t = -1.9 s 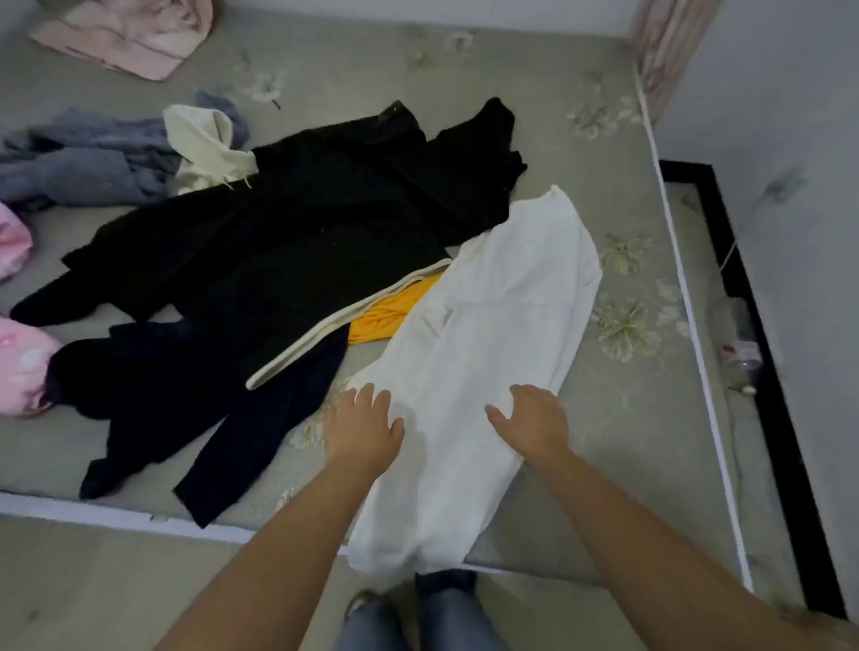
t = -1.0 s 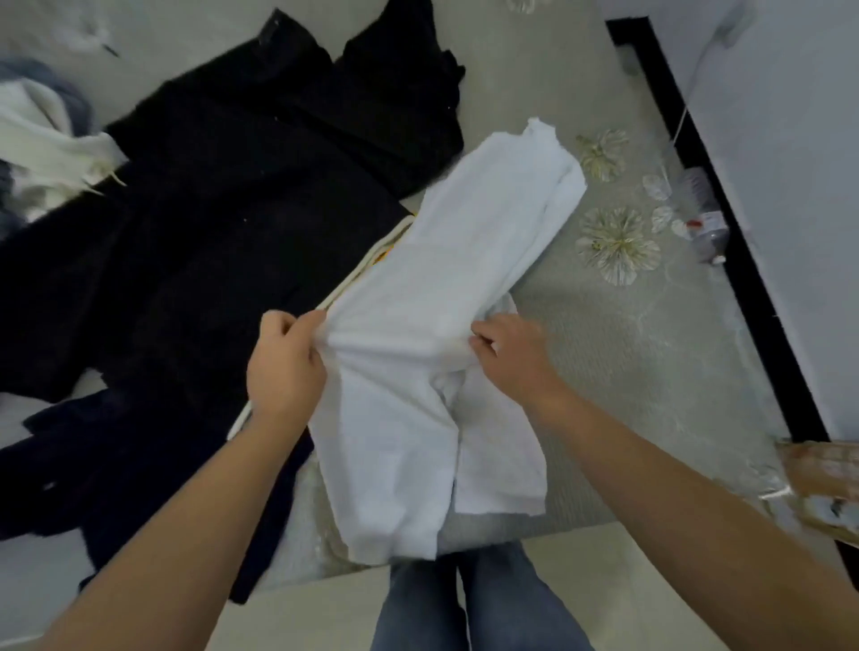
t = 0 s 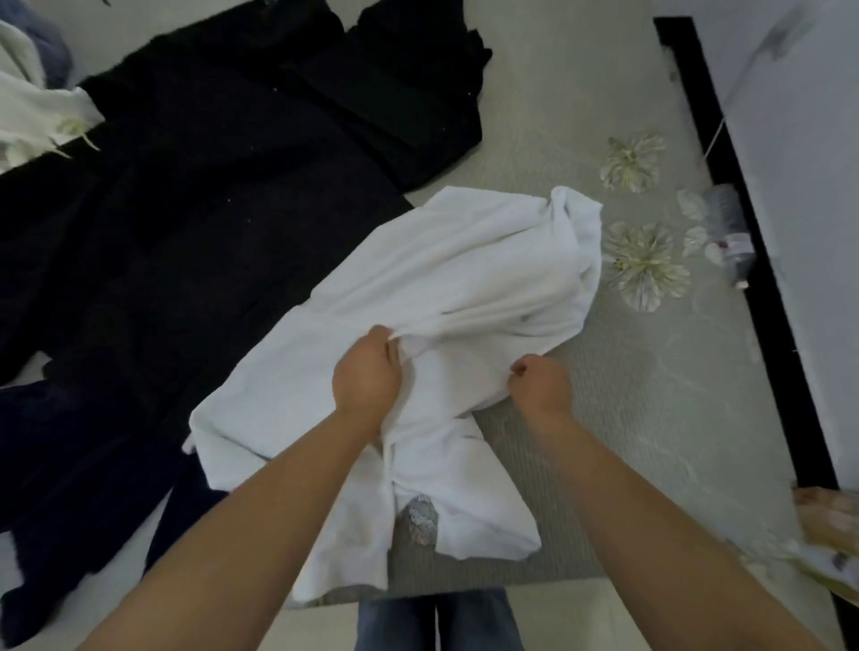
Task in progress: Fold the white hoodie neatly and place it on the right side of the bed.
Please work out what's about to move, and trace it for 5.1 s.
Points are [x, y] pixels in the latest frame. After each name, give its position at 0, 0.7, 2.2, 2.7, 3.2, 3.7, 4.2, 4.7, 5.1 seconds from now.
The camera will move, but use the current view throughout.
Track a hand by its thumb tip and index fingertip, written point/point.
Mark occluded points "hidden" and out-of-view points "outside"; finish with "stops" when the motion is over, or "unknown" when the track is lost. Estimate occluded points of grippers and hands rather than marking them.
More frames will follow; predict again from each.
white sweatshirt: [416, 362] [429, 384] hidden hidden hidden [164, 395] [266, 229] [304, 318] [302, 326]
left hand: [380, 336]/[387, 346] [419, 334]/[407, 310] unknown
right hand: [521, 368]/[516, 367] [615, 356]/[623, 347] unknown

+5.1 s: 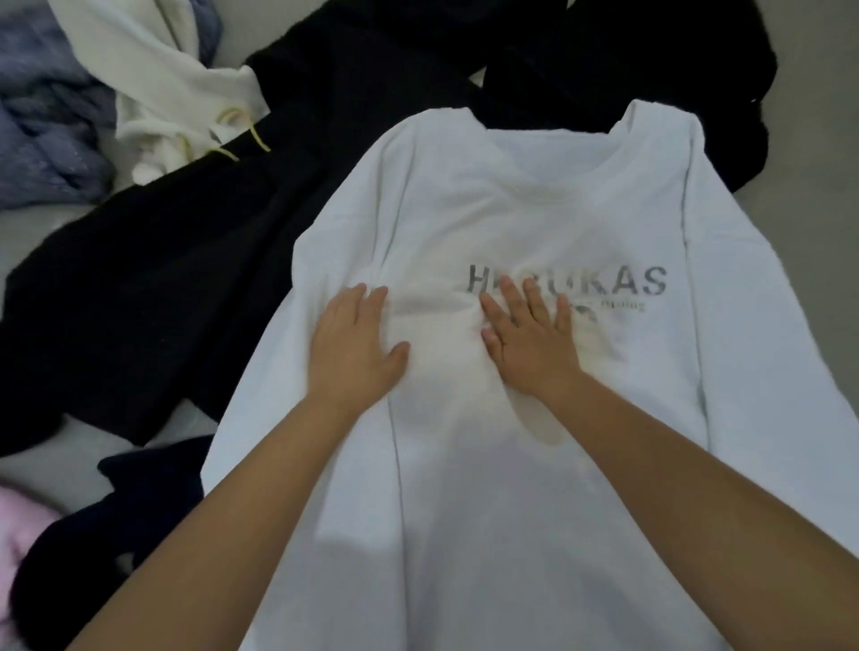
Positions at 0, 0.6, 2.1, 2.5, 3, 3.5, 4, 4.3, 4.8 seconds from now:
white sweatshirt: [523, 416] [531, 469] [530, 441] [498, 376] [504, 375] [498, 378] [496, 383] [407, 402] [430, 390]
left hand: [402, 338]/[378, 280] [298, 555]/[298, 487] [384, 311]/[376, 286] [238, 186]/[227, 156] [306, 186]/[306, 182] [362, 297]/[336, 267] [285, 340]/[282, 351] [267, 353]/[252, 366] [248, 354]/[243, 351]
right hand: [486, 324]/[482, 286] [334, 639]/[368, 587] [670, 330]/[654, 325] [599, 215]/[616, 198] [671, 225]/[673, 237] [556, 296]/[577, 258] [324, 253]/[336, 213] [230, 180]/[242, 195] [292, 214]/[297, 186]

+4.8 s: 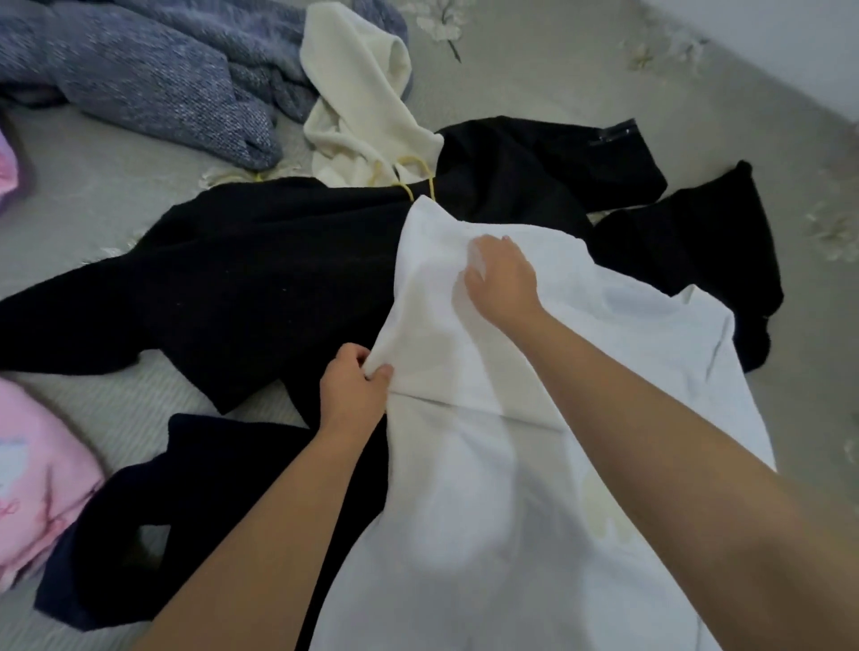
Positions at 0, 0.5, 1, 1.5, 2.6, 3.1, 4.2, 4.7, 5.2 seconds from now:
white sweatshirt: [544, 450] [557, 477] [592, 512] [697, 613] [573, 458] [595, 464] [626, 445] [639, 449] [641, 446]
left hand: [385, 361]/[374, 355] [558, 517]/[567, 469] outside/[578, 596] [582, 615]/[556, 551] [489, 342]/[474, 325] [458, 319]/[467, 274] [716, 465]/[691, 466] [731, 477]/[726, 481] [704, 439]/[712, 445]
right hand: [473, 265]/[477, 244] [685, 618]/[711, 597] outside [821, 640]/outside [664, 437]/[675, 407] [718, 431]/[713, 420] [716, 545]/[724, 547] [724, 546]/[721, 542] [746, 541]/[724, 540]

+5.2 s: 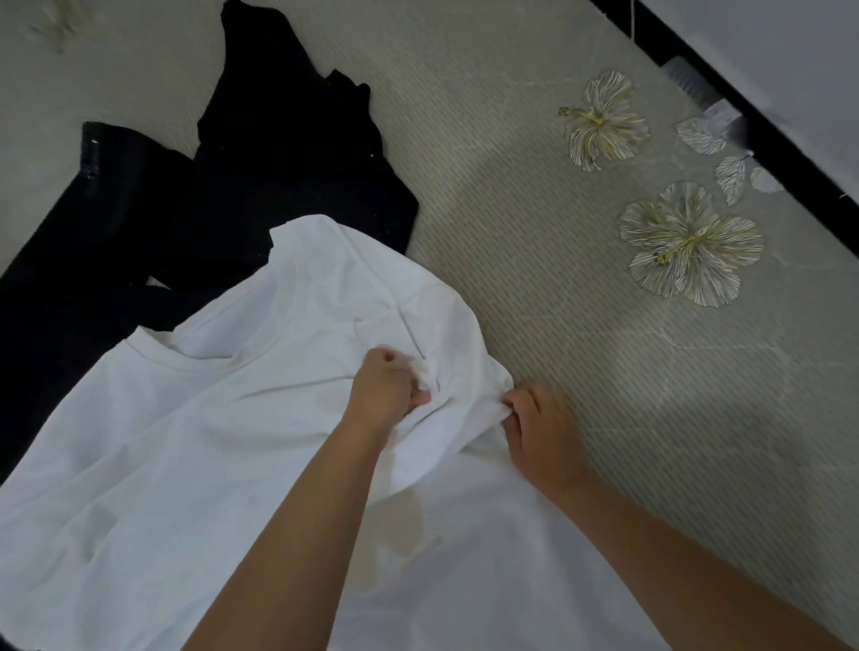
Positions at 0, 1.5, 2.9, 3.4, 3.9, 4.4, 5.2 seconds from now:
white sweatshirt: [322, 477] [337, 480] [293, 525] [273, 540] [311, 553] [328, 572] [350, 601]
left hand: [399, 366]/[407, 365] [294, 351]/[278, 337] [131, 497]/[123, 460] [10, 563]/outside [216, 592]/[204, 552] [207, 587]/[196, 546] outside
right hand: [512, 409]/[512, 412] [496, 287]/[480, 264] [307, 365]/[286, 334] [283, 335]/[268, 300] [375, 571]/[391, 522] [446, 487]/[443, 466] outside/[541, 615]

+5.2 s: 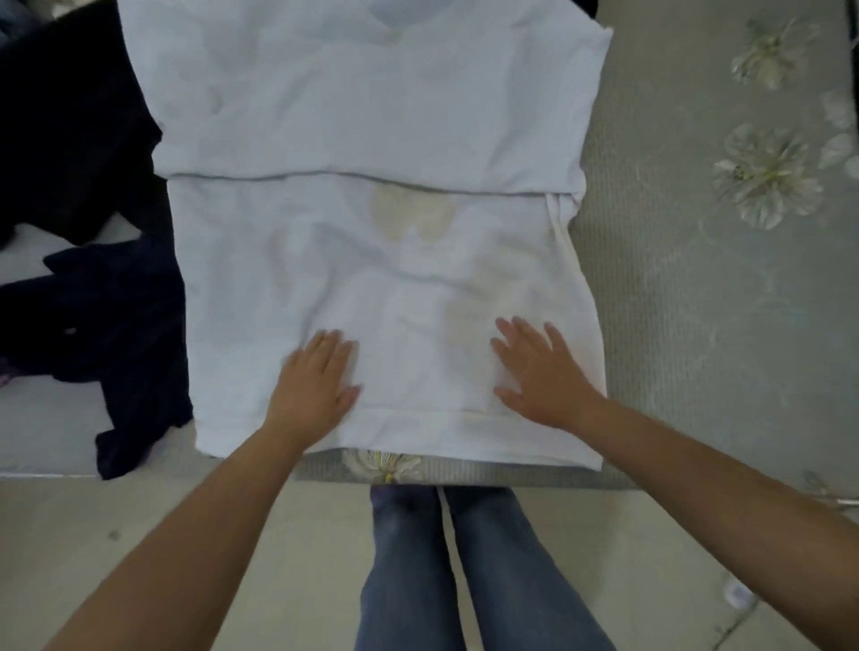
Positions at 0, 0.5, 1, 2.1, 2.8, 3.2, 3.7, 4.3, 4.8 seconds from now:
white sweatshirt: [389, 221] [379, 247] [370, 247] [384, 192] [389, 115] [375, 128] [359, 141] [364, 144] [384, 141]
left hand: [361, 385]/[342, 347] [331, 465]/[341, 423] [301, 437]/[301, 408] [124, 127]/[148, 132] outside [304, 6]/outside [379, 77]/[374, 81] [416, 249]/[398, 222] [345, 238]/[389, 199]
right hand: [495, 383]/[494, 330] [501, 461]/[480, 413] [517, 450]/[506, 403] [605, 129]/[598, 99] [560, 7]/outside [533, 57]/outside [635, 46]/[658, 12] [559, 260]/[561, 269] [616, 268]/[599, 263]

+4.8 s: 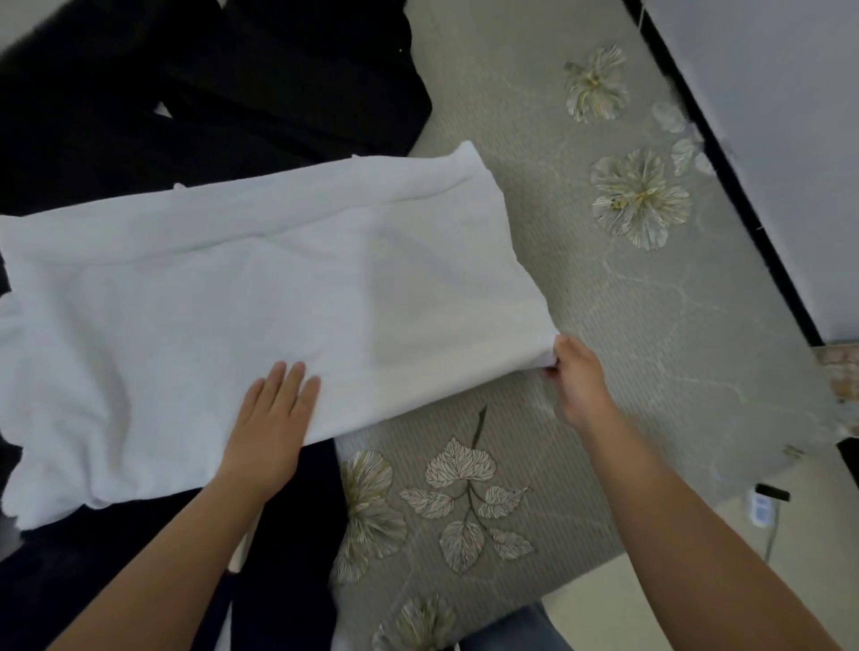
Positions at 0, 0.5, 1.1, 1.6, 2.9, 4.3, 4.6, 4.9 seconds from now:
white sweatshirt: [275, 322] [273, 325] [295, 322] [261, 340] [249, 330] [250, 327] [262, 322] [289, 295]
left hand: [276, 435]/[305, 370] [296, 432]/[315, 365] [51, 491]/[38, 481] outside outside [288, 278]/[267, 240] [303, 276]/[271, 244] [384, 237]/[395, 207]
right hand: [551, 343]/[535, 349] [574, 353]/[587, 354] [310, 423]/[301, 379] [313, 435]/[305, 381] [271, 404]/[243, 364] [472, 140]/[478, 149] [457, 212]/[484, 198] [472, 338]/[500, 334]

